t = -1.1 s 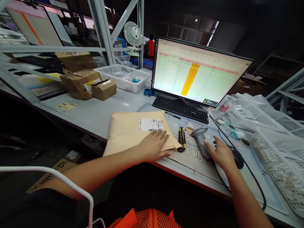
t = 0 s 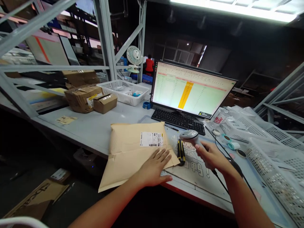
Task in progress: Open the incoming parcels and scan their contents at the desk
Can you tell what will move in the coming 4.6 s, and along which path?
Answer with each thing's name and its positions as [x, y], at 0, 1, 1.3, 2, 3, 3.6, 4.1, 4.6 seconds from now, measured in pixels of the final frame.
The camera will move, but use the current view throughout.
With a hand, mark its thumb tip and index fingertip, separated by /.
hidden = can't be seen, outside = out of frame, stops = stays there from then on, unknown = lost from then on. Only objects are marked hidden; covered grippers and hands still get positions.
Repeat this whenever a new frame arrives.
tan padded envelope: [135, 152] [137, 151] [137, 151] [137, 150] [151, 144] [143, 150] [137, 142] [126, 149]
gray barcode scanner: [193, 143] [204, 154] stops
black and yellow utility knife: [181, 152] [181, 152] [181, 152] [186, 154] [185, 136] [148, 140] [202, 115] [184, 149]
left hand: [172, 180]/[173, 156] [170, 173]/[171, 157] [170, 173]/[172, 157] [156, 176]/[165, 163] [136, 121]/[137, 120] [133, 122]/[134, 121] [110, 121]/[114, 120] [128, 123]/[128, 123]

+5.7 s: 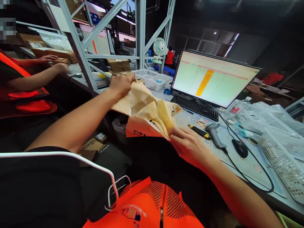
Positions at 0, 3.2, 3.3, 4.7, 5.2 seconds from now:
gray barcode scanner: [215, 134] [215, 134] [215, 134] [227, 121] [215, 116]
left hand: [138, 83]/[137, 83] [153, 103]/[146, 99] [157, 104]/[150, 99] [159, 99]/[159, 99] [156, 110]/[152, 110]

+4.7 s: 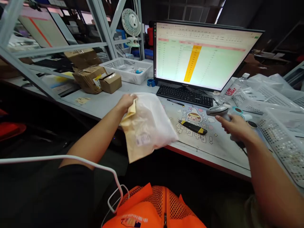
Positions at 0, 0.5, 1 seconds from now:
gray barcode scanner: [222, 113] [207, 113] [210, 115]
translucent and cream product bag: [147, 125] [154, 119] [148, 118]
left hand: [137, 97]/[138, 98] [135, 113]/[134, 113] [128, 102]/[127, 109]
right hand: [214, 117]/[220, 124] [204, 122]/[212, 126] [208, 119]/[209, 118]

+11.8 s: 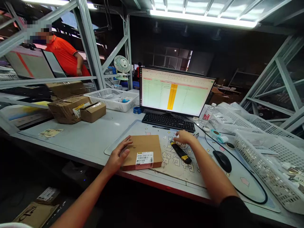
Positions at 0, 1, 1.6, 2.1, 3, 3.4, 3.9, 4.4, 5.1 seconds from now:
black and yellow utility knife: [181, 153] [177, 141] [175, 139] [179, 148] [176, 155] [178, 159] [176, 156] [178, 158] [180, 155]
flat brown cardboard box: [142, 151] [150, 160] [145, 145] [147, 147] [147, 147] [146, 146] [143, 148] [150, 146] [153, 146]
left hand: [131, 151]/[134, 144] [132, 175]/[136, 161] [137, 128]/[138, 133] [149, 135]/[147, 133] [149, 135]/[146, 134] [146, 134]/[144, 134] [141, 182]/[139, 167] [146, 153]/[142, 141] [144, 157]/[141, 140]
right hand: [174, 140]/[177, 138] [175, 144]/[176, 139] [171, 141]/[171, 137] [173, 137]/[171, 143] [165, 144]/[167, 148] [165, 149]/[167, 154] [167, 142]/[168, 145] [165, 147]/[167, 147] [170, 147]/[170, 147]

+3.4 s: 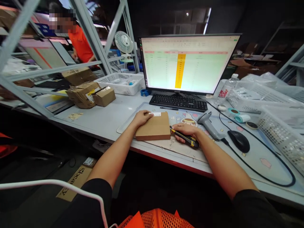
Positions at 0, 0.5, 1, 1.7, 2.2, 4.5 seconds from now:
flat brown cardboard box: [154, 126] [148, 127] [157, 126] [160, 125] [159, 126] outside
left hand: [153, 115]/[151, 115] [148, 156]/[146, 144] [153, 132]/[149, 121] [151, 136]/[147, 120] [151, 135]/[147, 121] unknown
right hand: [171, 129]/[173, 133] [174, 122]/[175, 125] [172, 127]/[175, 127] [177, 127]/[177, 127] [176, 130]/[175, 129] unknown

